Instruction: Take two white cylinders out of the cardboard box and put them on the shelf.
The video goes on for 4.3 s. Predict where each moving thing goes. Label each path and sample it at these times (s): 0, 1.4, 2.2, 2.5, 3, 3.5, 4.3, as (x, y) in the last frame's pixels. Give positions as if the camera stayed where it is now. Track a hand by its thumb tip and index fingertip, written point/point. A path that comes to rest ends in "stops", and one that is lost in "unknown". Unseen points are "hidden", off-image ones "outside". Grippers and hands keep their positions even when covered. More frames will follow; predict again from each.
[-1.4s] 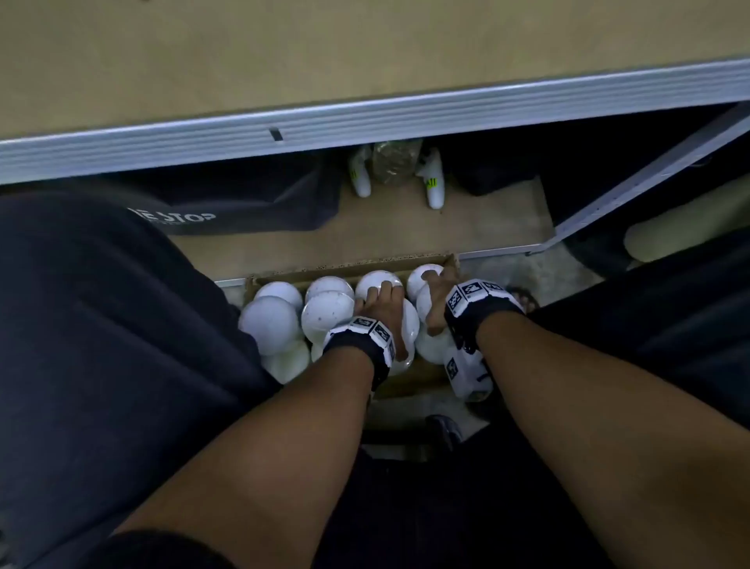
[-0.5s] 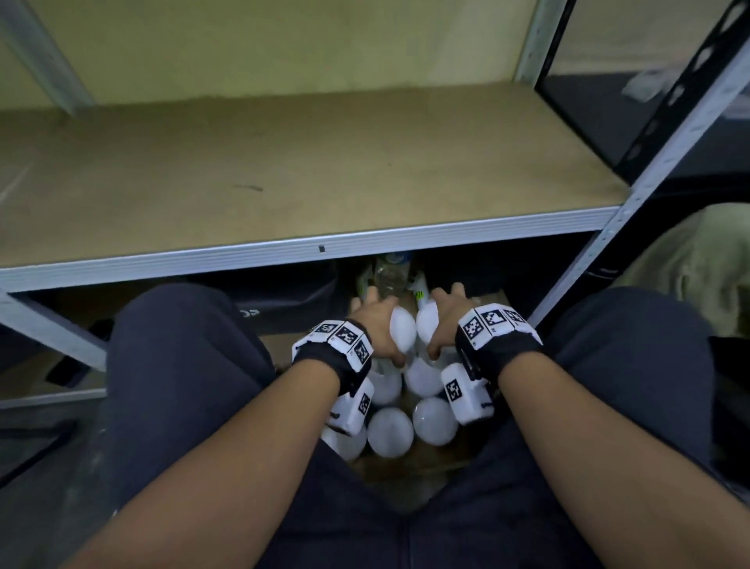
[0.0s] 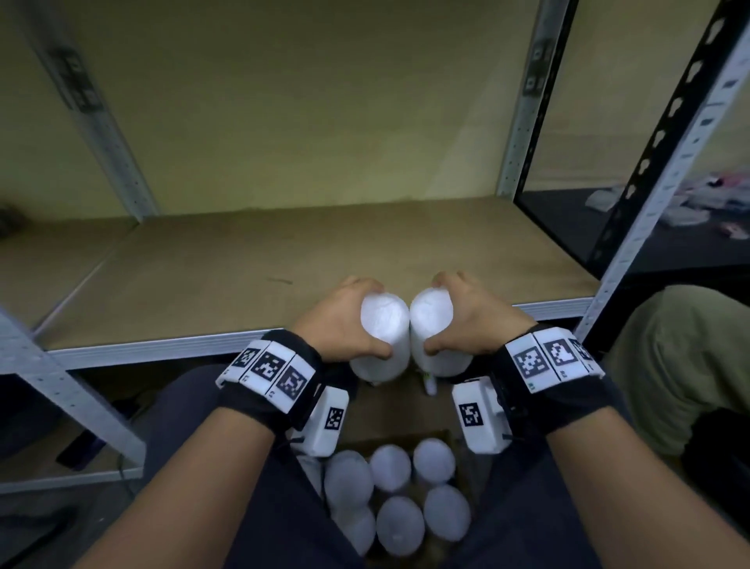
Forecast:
white cylinder: (382, 336) (380, 278) (397, 244) (400, 227) (407, 202) (410, 191) (400, 194)
white cylinder: (435, 331) (422, 275) (430, 240) (432, 222) (433, 199) (433, 189) (438, 192)
left hand: (392, 351)/(384, 289) (380, 270)/(386, 266) (397, 233)/(403, 229) (403, 214)/(407, 213) (409, 191)/(412, 191) (409, 180)/(412, 180) (382, 246)/(379, 228)
right hand: (424, 350)/(432, 286) (429, 269)/(424, 259) (437, 232)/(433, 228) (440, 215)/(435, 212) (443, 191)/(436, 191) (440, 186)/(435, 175) (409, 246)/(408, 225)

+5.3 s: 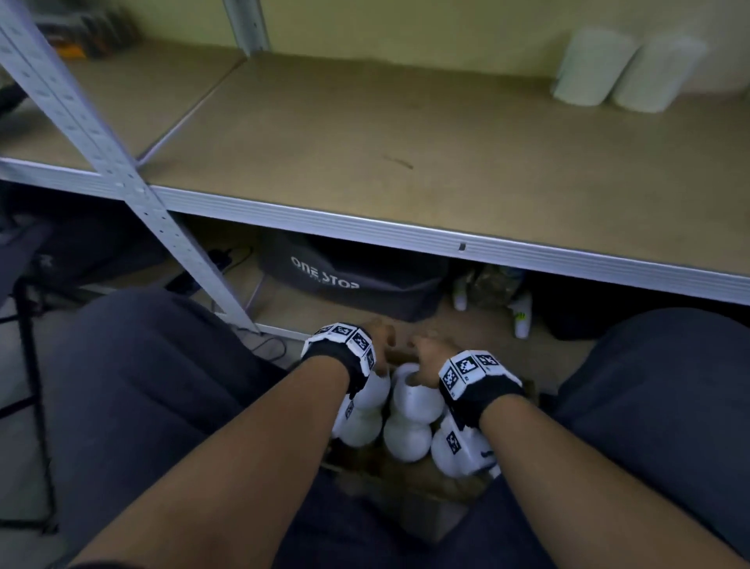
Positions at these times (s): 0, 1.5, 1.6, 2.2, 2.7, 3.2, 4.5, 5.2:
white cylinder: (371, 386) (405, 325) (409, 310) (443, 187) (451, 180) (452, 177) (468, 93) (484, 70)
white cylinder: (416, 394) (445, 333) (455, 321) (536, 185) (523, 183) (530, 183) (523, 86) (533, 67)
left hand: (387, 379)/(395, 348) (409, 362)/(414, 298) (415, 350)/(425, 279) (471, 189)/(467, 125) (477, 179)/(468, 143) (455, 169)/(467, 154) (460, 53)/(480, 53) (481, 48)/(497, 32)
right hand: (401, 378)/(409, 353) (442, 369)/(444, 305) (449, 359)/(452, 285) (517, 223)/(548, 144) (510, 196)/(539, 136) (557, 185)/(539, 167) (547, 66)/(543, 69) (558, 46)/(550, 43)

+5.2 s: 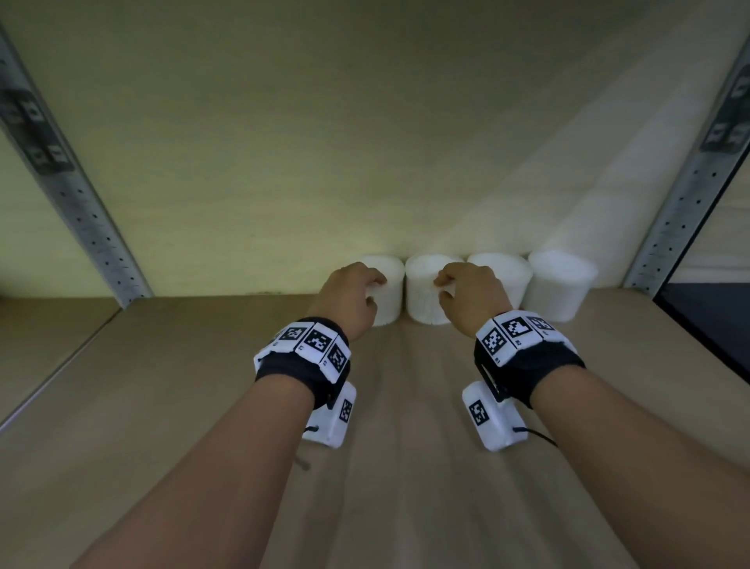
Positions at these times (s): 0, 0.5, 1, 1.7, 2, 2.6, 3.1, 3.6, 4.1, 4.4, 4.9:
white cylinder: outside outside outside outside outside outside outside outside outside outside (406, 565)
white cylinder: outside outside outside outside outside outside outside outside outside outside (505, 556)
left hand: (369, 296)/(383, 277) (394, 340)/(396, 301) outside/(408, 504) outside outside outside outside outside outside outside outside/(404, 476)
right hand: (444, 289)/(436, 282) (444, 347)/(441, 314) outside/(467, 506) outside outside outside outside outside outside outside outside/(484, 487)

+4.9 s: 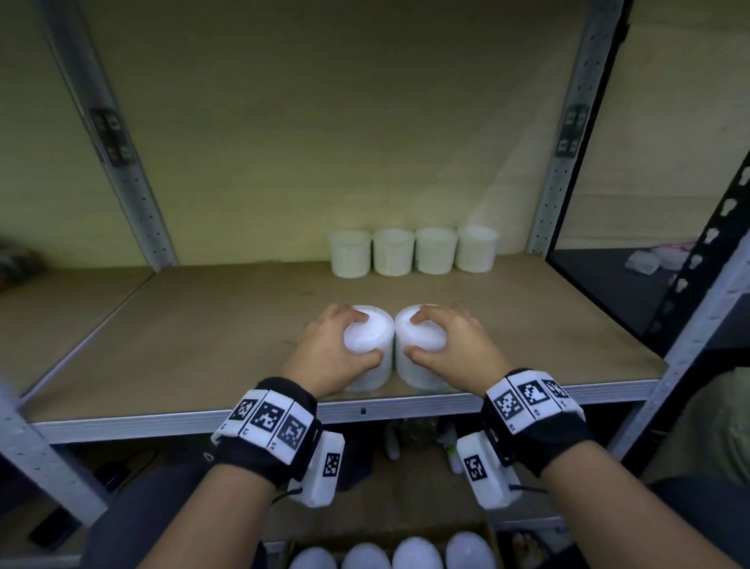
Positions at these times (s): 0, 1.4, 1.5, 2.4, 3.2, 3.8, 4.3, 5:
white cylinder: (369, 346) (290, 299) (284, 292) (275, 257) stops
white cylinder: (420, 345) (330, 292) (323, 287) (307, 254) (315, 254) stops
left hand: (383, 351)/(368, 316) (280, 295)/(286, 287) (274, 288)/(279, 280) (268, 247)/(270, 244) (265, 279)/(264, 259) (298, 397)/(298, 381) (324, 552)/(321, 525) outside
right hand: (407, 350)/(411, 320) (341, 283)/(330, 280) (334, 277)/(322, 276) (316, 241)/(308, 242) (318, 267)/(318, 249) (328, 377)/(328, 355) (357, 523)/(359, 509) outside

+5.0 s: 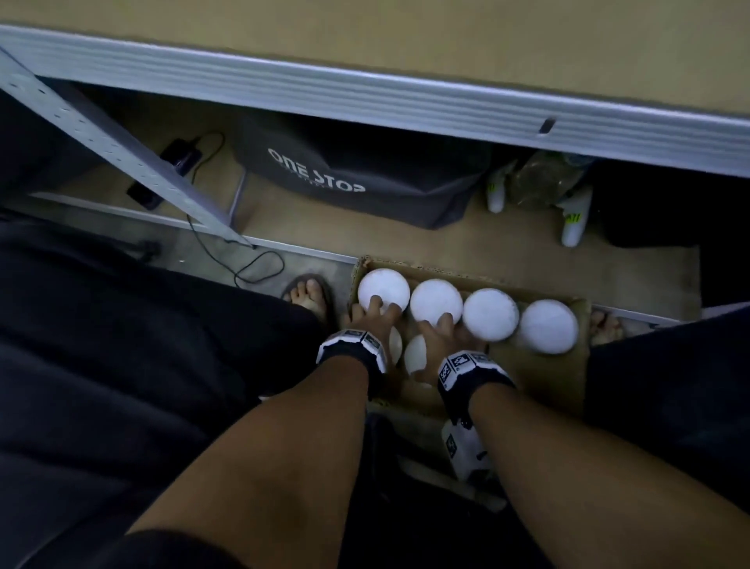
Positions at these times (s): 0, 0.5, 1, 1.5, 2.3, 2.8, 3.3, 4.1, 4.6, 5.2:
white cylinder: (390, 345) (391, 348) (394, 331) (439, 313) outside outside outside outside outside outside
white cylinder: (418, 355) (415, 354) (437, 343) (537, 332) outside outside outside outside outside outside
left hand: (386, 371)/(397, 318) (392, 362)/(394, 314) (393, 354)/(396, 304) (457, 344)/(464, 254) outside outside outside outside outside outside
right hand: (415, 372)/(423, 324) (411, 364)/(423, 334) (425, 377)/(435, 311) (513, 350)/(522, 270) outside outside outside outside outside outside

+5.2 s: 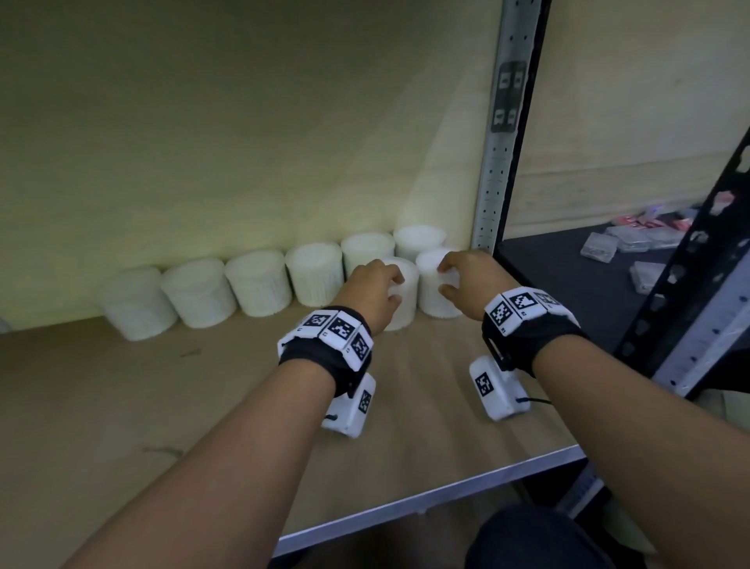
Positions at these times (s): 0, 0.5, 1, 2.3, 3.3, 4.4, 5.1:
white cylinder: outside outside outside outside (421, 562) (317, 411) (307, 412)
white cylinder: outside outside outside outside outside (360, 450) (360, 446)
left hand: (401, 292)/(401, 274) (413, 373)/(404, 331) outside/(400, 563) outside outside/(416, 557) (292, 501)/(283, 425) (261, 489)/(274, 466)
right hand: (443, 283)/(444, 264) (457, 370)/(450, 342) outside/(459, 552) outside outside/(456, 563) (333, 483)/(336, 401) (377, 472)/(357, 428)

